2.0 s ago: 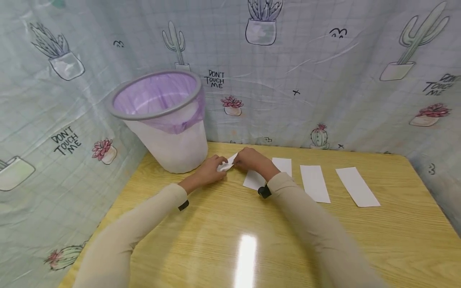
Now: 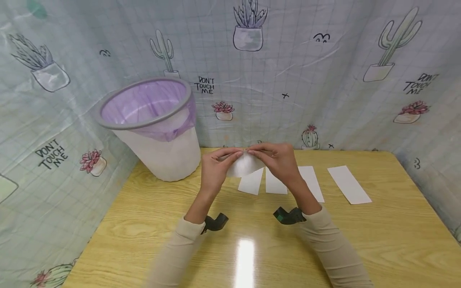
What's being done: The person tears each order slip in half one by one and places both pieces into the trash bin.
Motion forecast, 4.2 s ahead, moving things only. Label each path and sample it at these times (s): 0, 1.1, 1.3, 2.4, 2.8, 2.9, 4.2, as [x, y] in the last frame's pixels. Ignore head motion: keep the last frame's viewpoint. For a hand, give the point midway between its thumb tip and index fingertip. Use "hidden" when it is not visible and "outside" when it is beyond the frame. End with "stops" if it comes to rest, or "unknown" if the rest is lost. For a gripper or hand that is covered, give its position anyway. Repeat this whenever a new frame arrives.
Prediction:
white paper order slip: [246, 165] [257, 169] [259, 169] [258, 172] [231, 165] [219, 161] hidden
torn half of white paper slip: hidden hidden hidden hidden [279, 165] [290, 161] hidden
left hand: [240, 151] [240, 162] [238, 160] [235, 160] [221, 155] [210, 153] unknown
right hand: [249, 151] [271, 159] [278, 158] [278, 161] [289, 157] [299, 154] unknown

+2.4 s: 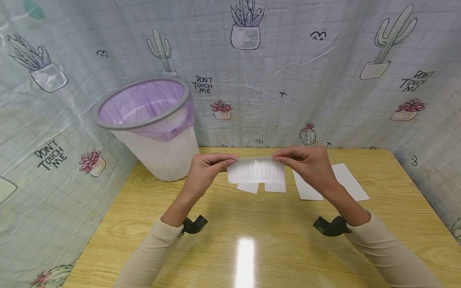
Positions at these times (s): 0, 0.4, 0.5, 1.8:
white paper order slip: [256, 170] [229, 164] [217, 161] hidden
torn half of white paper slip: hidden [277, 164] [288, 159] hidden
left hand: [233, 160] [219, 154] [209, 152] unknown
right hand: [275, 159] [287, 155] [297, 153] unknown

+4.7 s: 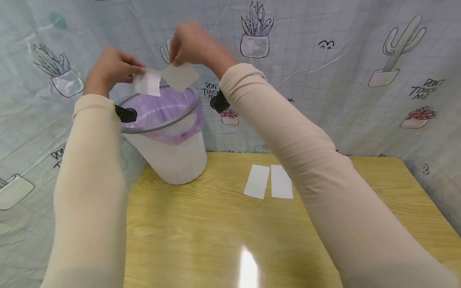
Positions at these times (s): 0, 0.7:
white paper order slip: [147, 82] [154, 106]
torn half of white paper slip: [180, 76] [170, 111]

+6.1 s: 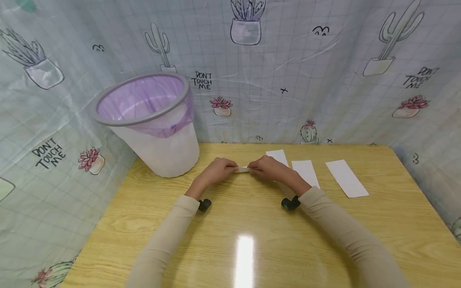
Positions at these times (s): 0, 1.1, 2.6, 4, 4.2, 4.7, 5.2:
white paper order slip: [243, 169] [248, 169] [253, 166] [245, 150] [245, 151] [244, 153] [233, 151]
torn half of white paper slip: hidden hidden hidden [290, 150] [287, 152] [286, 154] [278, 149]
left hand: [238, 170] [244, 162] [242, 155] [236, 139] [238, 140] [235, 142] [225, 140]
right hand: [248, 172] [249, 163] [264, 153] [293, 142] [291, 144] [288, 147] [281, 140]

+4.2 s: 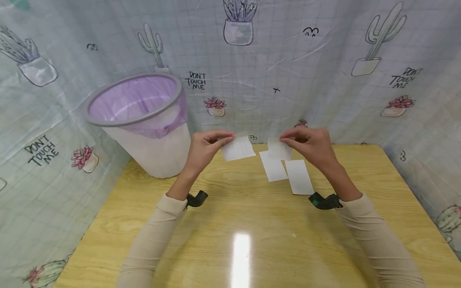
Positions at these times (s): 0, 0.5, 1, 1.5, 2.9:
white paper order slip: [238, 147] [237, 150] [226, 147] [213, 145] hidden
torn half of white paper slip: [279, 149] [278, 151] [270, 145] [267, 144] hidden
left hand: [231, 137] [228, 139] [218, 137] [204, 135] unknown
right hand: [283, 141] [280, 144] [272, 137] [268, 135] unknown

